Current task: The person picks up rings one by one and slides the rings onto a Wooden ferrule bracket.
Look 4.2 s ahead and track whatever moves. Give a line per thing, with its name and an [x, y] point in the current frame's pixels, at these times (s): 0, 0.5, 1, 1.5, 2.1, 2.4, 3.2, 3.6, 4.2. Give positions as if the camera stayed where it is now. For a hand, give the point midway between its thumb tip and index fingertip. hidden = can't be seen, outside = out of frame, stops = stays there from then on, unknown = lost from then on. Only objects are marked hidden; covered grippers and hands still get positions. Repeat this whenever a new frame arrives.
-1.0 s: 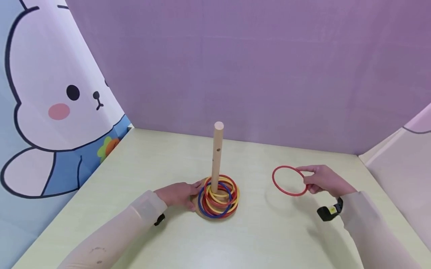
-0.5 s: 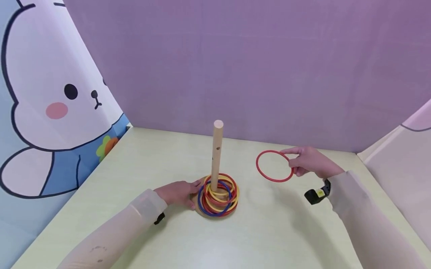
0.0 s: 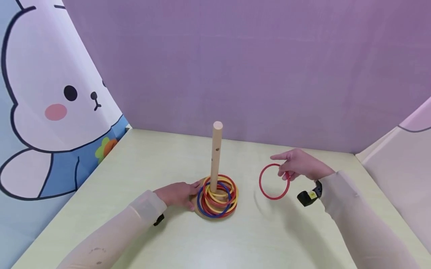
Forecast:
red plastic ring: [275, 182] [264, 166] [260, 146] [261, 132] [253, 129] [249, 129] [228, 131] [223, 135] [221, 145]
right hand: [274, 166] [271, 155] [272, 137] [274, 125] [267, 121] [262, 120] [244, 121] [238, 125] [233, 133]

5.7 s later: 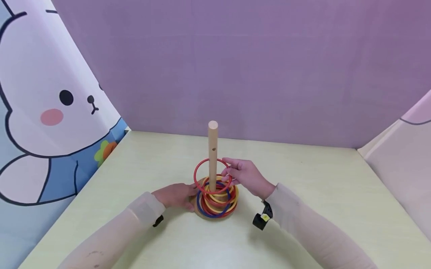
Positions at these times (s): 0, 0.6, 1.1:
red plastic ring: [213, 176] [217, 185] [219, 188]
right hand: [223, 165] [226, 176] [227, 178]

